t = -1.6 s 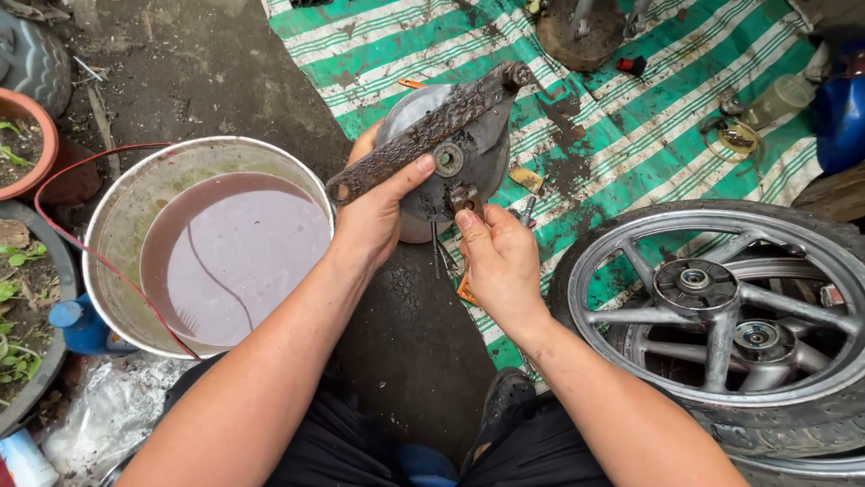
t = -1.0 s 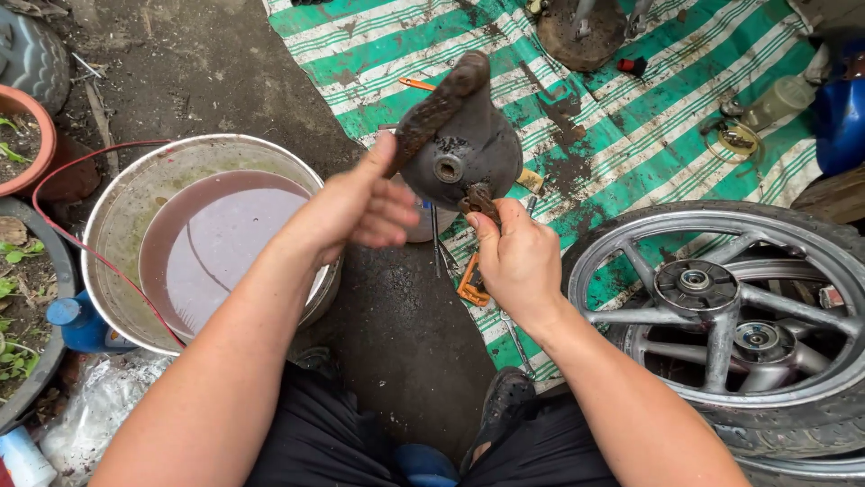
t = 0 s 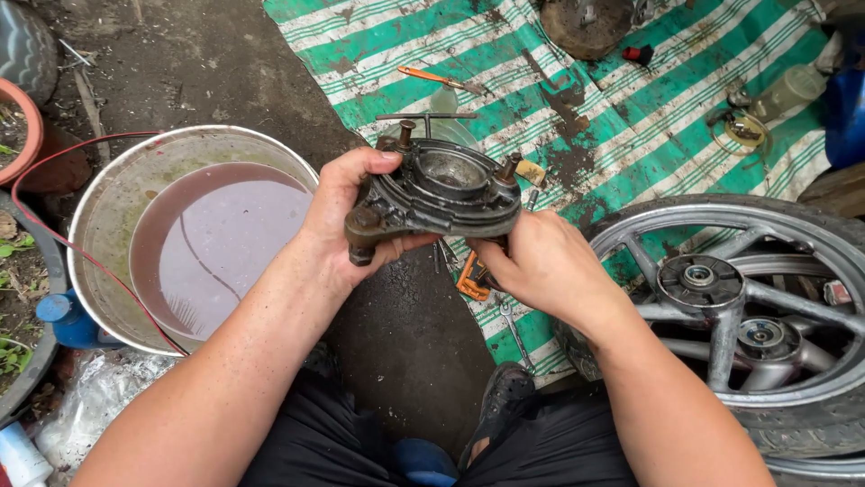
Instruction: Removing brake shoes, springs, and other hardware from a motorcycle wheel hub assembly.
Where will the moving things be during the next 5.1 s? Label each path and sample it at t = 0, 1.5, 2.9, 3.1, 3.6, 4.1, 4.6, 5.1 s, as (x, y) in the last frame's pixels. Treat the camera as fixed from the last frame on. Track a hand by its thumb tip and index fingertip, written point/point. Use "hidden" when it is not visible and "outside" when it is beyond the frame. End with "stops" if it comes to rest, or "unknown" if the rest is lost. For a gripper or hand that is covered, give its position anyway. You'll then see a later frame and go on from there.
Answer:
round metal brake backing plate with rusty arms: (446, 192) (435, 195) (443, 204) (442, 202) (440, 208) stops
left hand: (390, 150)/(415, 161) (379, 161)/(397, 162) (447, 223)/(411, 174) (452, 218)/(409, 172) (450, 237)/(436, 174) (442, 230)/(436, 206) (442, 215)/(441, 196) (445, 216)/(438, 194)
right hand: (483, 243)/(503, 254) (474, 239)/(493, 260) (450, 265)/(457, 298) (451, 267)/(462, 299) (468, 263)/(487, 275) (492, 266)/(500, 285) (483, 266)/(492, 286) (477, 262)/(487, 282)

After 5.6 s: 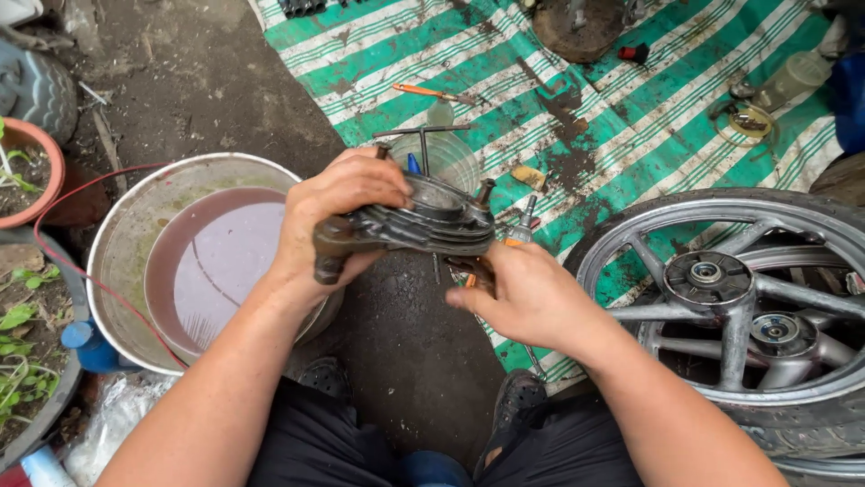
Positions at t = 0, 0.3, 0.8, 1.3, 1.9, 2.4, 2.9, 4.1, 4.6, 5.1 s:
round metal brake backing plate with rusty arms: (426, 218) (422, 208) (422, 215) (420, 217) (418, 217) (417, 211) (418, 211) (416, 205) (416, 196) (446, 191)
left hand: (416, 239)/(408, 210) (401, 241)/(400, 206) (410, 229)/(406, 206) (424, 228)/(409, 204) (428, 226)/(407, 200) (431, 227)/(409, 194) (424, 231)/(403, 197) (428, 237)/(398, 193) (413, 228)/(397, 183) (360, 246)/(392, 175)
right hand: (460, 293)/(482, 291) (465, 287)/(471, 273) (457, 270)/(485, 277) (460, 276)/(477, 272) (463, 273)/(473, 270) (461, 274)/(470, 264) (462, 280)/(479, 267) (461, 263)/(480, 260) (470, 255)/(491, 261) (519, 229)/(532, 238)

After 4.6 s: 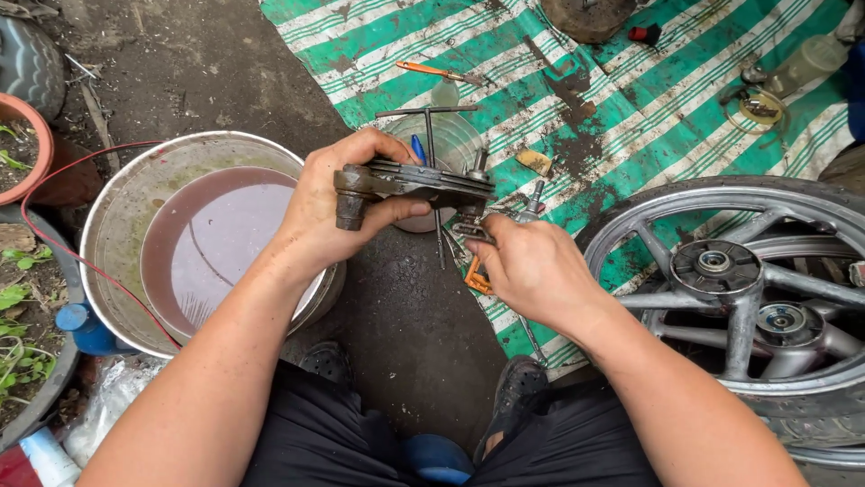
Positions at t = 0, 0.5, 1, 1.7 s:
round metal brake backing plate with rusty arms: (424, 183) (454, 179) (424, 203) (419, 203)
left hand: (421, 215)/(405, 168) (366, 233)/(399, 161) (439, 199)/(399, 188) (407, 173)/(396, 182)
right hand: (477, 244)/(498, 250) (528, 219)/(541, 228) (503, 213)/(503, 222) (466, 244)/(477, 241)

